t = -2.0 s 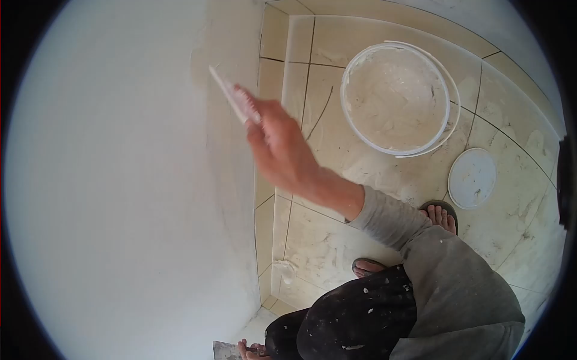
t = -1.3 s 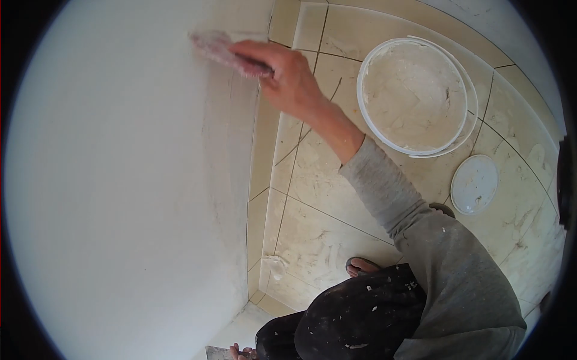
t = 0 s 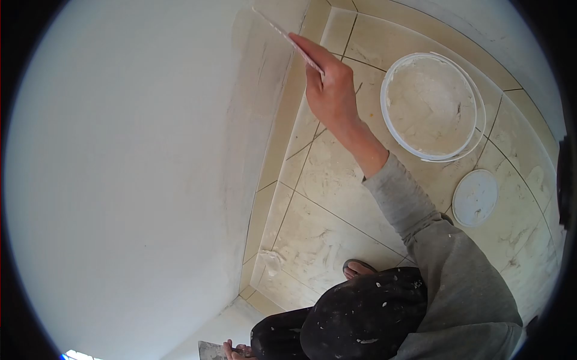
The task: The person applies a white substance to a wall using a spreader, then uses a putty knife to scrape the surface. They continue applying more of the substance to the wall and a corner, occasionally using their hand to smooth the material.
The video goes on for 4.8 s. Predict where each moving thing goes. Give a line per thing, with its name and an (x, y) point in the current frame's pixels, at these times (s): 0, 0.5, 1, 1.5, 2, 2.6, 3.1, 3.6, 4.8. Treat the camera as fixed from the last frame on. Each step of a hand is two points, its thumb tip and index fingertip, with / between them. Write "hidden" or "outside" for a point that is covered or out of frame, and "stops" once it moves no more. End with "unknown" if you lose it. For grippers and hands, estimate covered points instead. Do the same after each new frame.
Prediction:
red plastic spreader: (290, 40) (274, 118) (263, 156) (237, 139) (253, 178) (255, 153) (250, 151) (254, 123) (242, 154)
right hand: (310, 69)/(293, 39) (293, 146)/(276, 117) (284, 180)/(270, 151) (263, 170)/(243, 135) (273, 189)/(252, 168) (274, 162)/(255, 145) (266, 173)/(243, 148) (272, 144)/(252, 121) (262, 174)/(236, 155)

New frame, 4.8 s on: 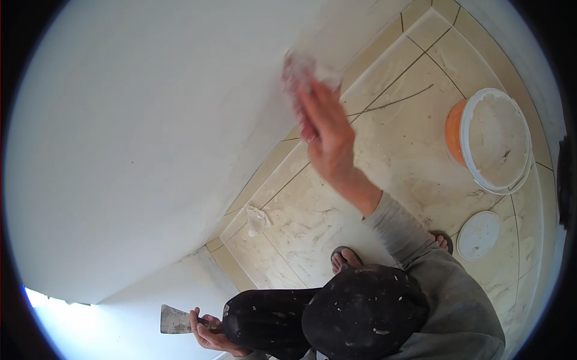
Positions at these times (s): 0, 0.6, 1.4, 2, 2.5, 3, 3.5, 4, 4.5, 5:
red plastic spreader: (307, 90) (333, 113) (325, 124) (270, 183) (299, 131) (313, 128) (318, 92) (259, 201) (296, 141) (302, 131)
metal putty knife: (188, 321) (187, 317) (188, 320) (188, 318) (187, 324) (188, 320) (189, 327) (190, 333) (193, 349) (195, 341)
left hand: (195, 326)/(191, 310) (192, 323)/(197, 306) (194, 326)/(189, 310) (193, 324)/(189, 306) (194, 330)/(190, 313) (194, 328)/(189, 312) (194, 333)/(190, 317) (195, 339)/(189, 323) (199, 353)/(195, 338) (214, 346)/(200, 336)
right hand: (315, 123)/(304, 88) (333, 148)/(324, 126) (333, 150)/(316, 137) (283, 199)/(267, 178) (301, 164)/(284, 155) (318, 156)/(298, 147) (330, 116)/(319, 86) (268, 220)/(251, 204) (303, 169)/(285, 167) (309, 154)/(287, 147)

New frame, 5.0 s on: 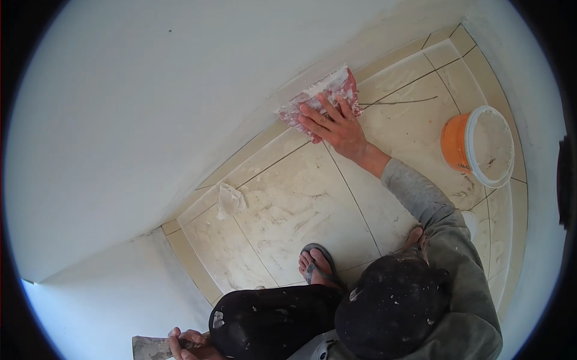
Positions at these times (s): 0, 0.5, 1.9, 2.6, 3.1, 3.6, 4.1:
red plastic spreader: (321, 103) (371, 65) (321, 110) (319, 94) (321, 136) (333, 89) (372, 88)
metal putty knife: (163, 348) (161, 335) (163, 327) (163, 324) hidden hidden hidden
left hand: (192, 355)/(169, 340) (188, 338)/(174, 330) (182, 330)/(166, 328) (178, 341)/(167, 327) (182, 343)/(166, 329) (172, 339)/(161, 320) (173, 338)/(164, 316)
right hand: (319, 128)/(302, 114) (365, 90)/(370, 56) (316, 134)/(299, 123) (324, 118)/(321, 87) (313, 174)/(307, 152) (323, 109)/(307, 105) (370, 110)/(375, 82)

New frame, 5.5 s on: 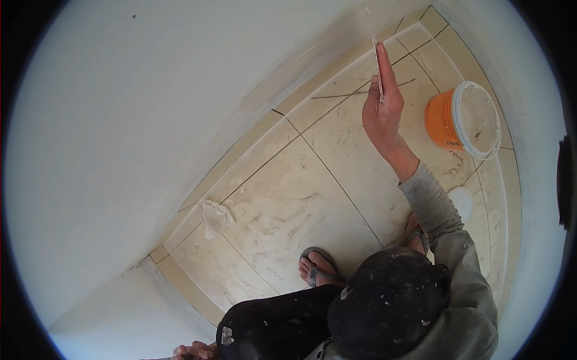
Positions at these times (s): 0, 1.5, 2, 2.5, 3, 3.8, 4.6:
red plastic spreader: (376, 56) (373, 69) (260, 130) (335, 72) (383, 54) (335, 124) (328, 176)
metal putty knife: (170, 358) outside (169, 359) hidden hidden (166, 355) outside
left hand: outside outside outside/(171, 351) outside/(175, 351) outside outside/(179, 357) outside
right hand: (378, 81)/(378, 51) (364, 95)/(366, 69) (267, 157)/(248, 134) (333, 105)/(318, 97) (375, 72)/(377, 42) (353, 126)/(347, 117) (352, 159)/(337, 149)

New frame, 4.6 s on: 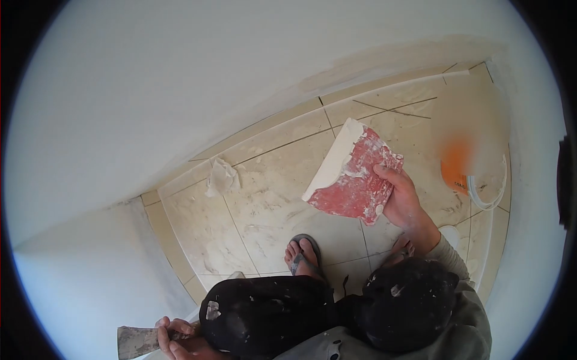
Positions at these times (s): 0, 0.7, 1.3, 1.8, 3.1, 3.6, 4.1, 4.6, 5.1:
red plastic spreader: (353, 173) (359, 178) (357, 189) (356, 193) (375, 183) (377, 180) (348, 175) (298, 129) (304, 154)
metal putty knife: (151, 340) outside (224, 210) (241, 245) (249, 239) stops
left hand: (164, 345)/(154, 317) outside (242, 207)/(226, 204) (264, 232)/(249, 233) (256, 135)/(219, 148) (312, 132)/(278, 117) (297, 163)/(277, 139) (283, 185)/(268, 167) (287, 178)/(269, 161)
right hand: (380, 165)/(368, 152) (385, 154)/(371, 153) (374, 177)/(368, 167) (374, 181)/(367, 172) (401, 188)/(397, 173) (401, 183)/(396, 171) (379, 177)/(373, 165) (303, 124)/(297, 129) (297, 168)/(299, 154)

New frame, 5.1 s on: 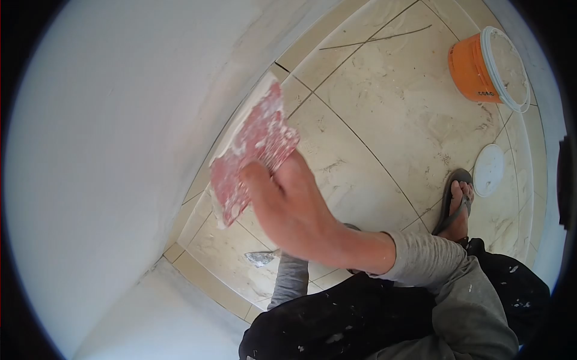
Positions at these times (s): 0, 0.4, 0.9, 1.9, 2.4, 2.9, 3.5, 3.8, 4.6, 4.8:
red plastic spreader: (252, 148) (192, 104) (240, 80) (268, 124) (217, 172) (230, 118) (359, 114) (333, 137) (222, 220) (231, 231)
metal putty knife: (265, 257) (265, 257) (265, 257) (265, 257) (265, 257) (265, 257) (265, 257) (265, 257) (268, 256) (339, 229)
left hand: (272, 179)/(246, 167) (280, 205)/(254, 192) (284, 184)/(260, 173) unknown
right hand: (245, 175)/(251, 150) (185, 164)/(202, 114) (224, 129)/(246, 84) (266, 175)/(277, 110) (226, 200)/(208, 167) (228, 158)/(222, 112) (391, 118)/(378, 100) (367, 132)/(354, 116) (290, 258)/(284, 248) (365, 223)/(361, 206)

